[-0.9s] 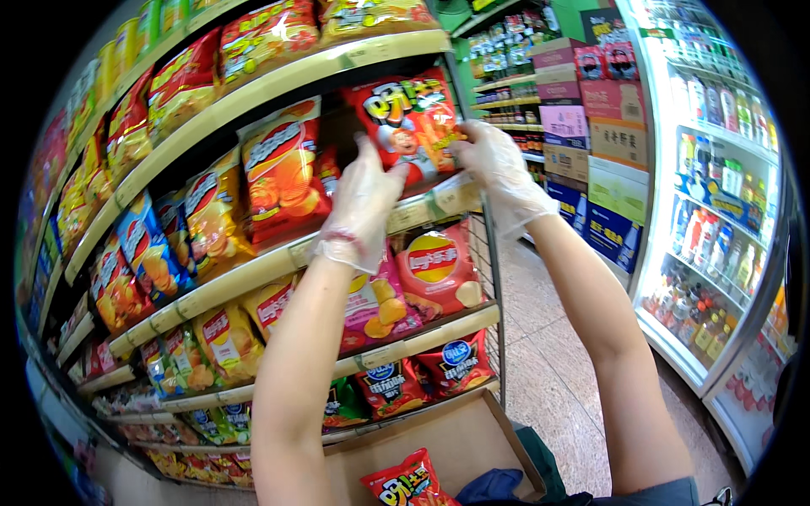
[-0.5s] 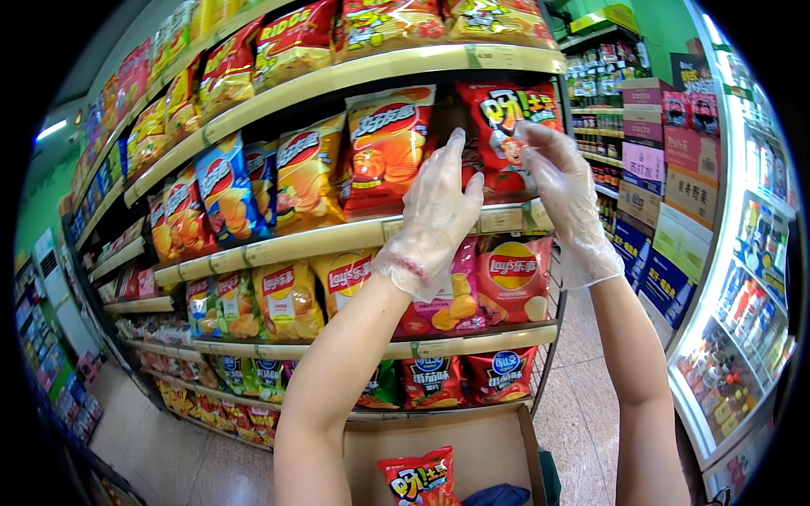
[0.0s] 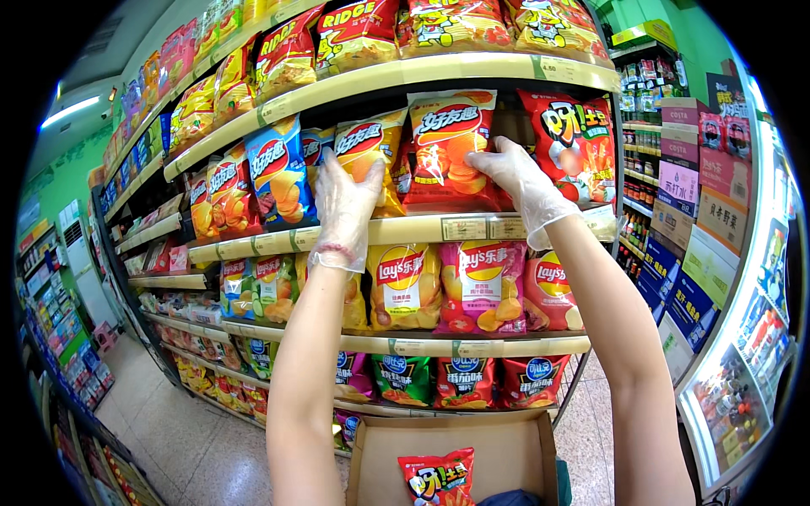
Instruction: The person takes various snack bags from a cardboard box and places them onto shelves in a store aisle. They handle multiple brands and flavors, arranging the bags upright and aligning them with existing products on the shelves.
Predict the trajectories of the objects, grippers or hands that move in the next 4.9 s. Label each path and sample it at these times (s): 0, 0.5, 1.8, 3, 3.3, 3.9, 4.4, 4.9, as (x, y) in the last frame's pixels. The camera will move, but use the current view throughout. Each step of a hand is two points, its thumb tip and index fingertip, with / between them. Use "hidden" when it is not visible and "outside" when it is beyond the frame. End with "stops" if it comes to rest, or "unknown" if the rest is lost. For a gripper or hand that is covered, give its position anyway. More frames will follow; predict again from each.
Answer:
red potato stick snack bag: (439, 482) (439, 482) (439, 482) (439, 482) (439, 491) (446, 464) (461, 456) (462, 429)
orange-red chip bag: (449, 149) (440, 144) (420, 144) hidden hidden hidden hidden (421, 146)
yellow-orange chip bag: (371, 164) (368, 160) (348, 159) hidden hidden hidden hidden (349, 162)
left hand: (380, 165)/(328, 150) (338, 157)/(327, 159) (320, 172)/(306, 154) (396, 490)/(377, 471) (420, 483)/(413, 472) (433, 453)/(437, 449) (456, 464)/(448, 448) (463, 460)/(443, 427)
right hand: (468, 155)/(487, 144) (456, 160)/(461, 152) (431, 163)/(449, 150) (501, 453)/(499, 443) (463, 480)/(466, 471) (465, 438)/(460, 441) (484, 421)/(477, 423) (472, 442)/(479, 421)

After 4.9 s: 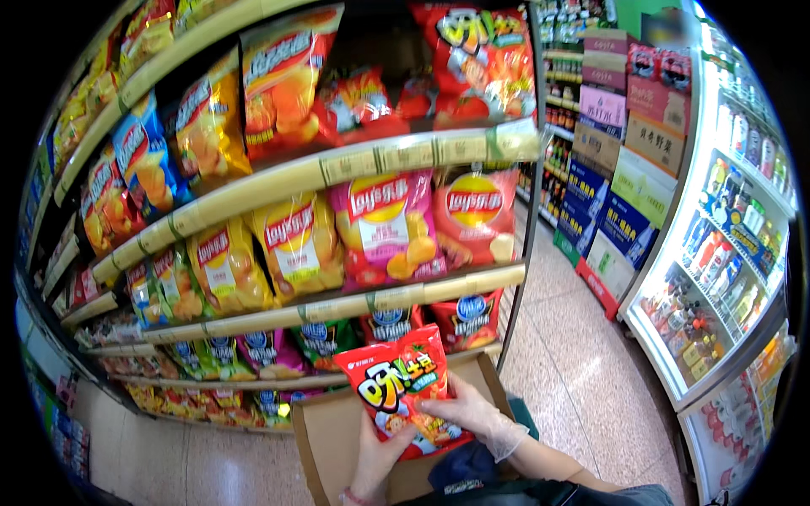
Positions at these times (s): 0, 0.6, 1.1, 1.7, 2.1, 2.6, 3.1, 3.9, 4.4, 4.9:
red potato stick snack bag: (402, 392) (427, 135) (398, 64) (391, 54) (395, 53) (396, 62) (396, 62) hidden hidden hidden
shallow cardboard box: (405, 440) (405, 440) (405, 440) (405, 440) (405, 440) (405, 440) (405, 440) (399, 448) (362, 467) (316, 483)
left hand: (414, 424)/(383, 391) (417, 228)/(339, 153) (386, 119)/(349, 81) (364, 89)/(335, 55) (368, 95)/(343, 57) (365, 107)/(346, 64) (364, 123)/(327, 76) (301, 448)/(297, 454) (286, 485)/(282, 485) outside
right hand: (417, 403)/(420, 376) (471, 167)/(479, 143) (425, 63)/(460, 60) (421, 51)/(438, 52) (422, 62)/(434, 62) (433, 85)/(439, 80) (461, 91)/(479, 55) (493, 388)/(489, 378) (454, 395)/(453, 377) (415, 411)/(409, 399)

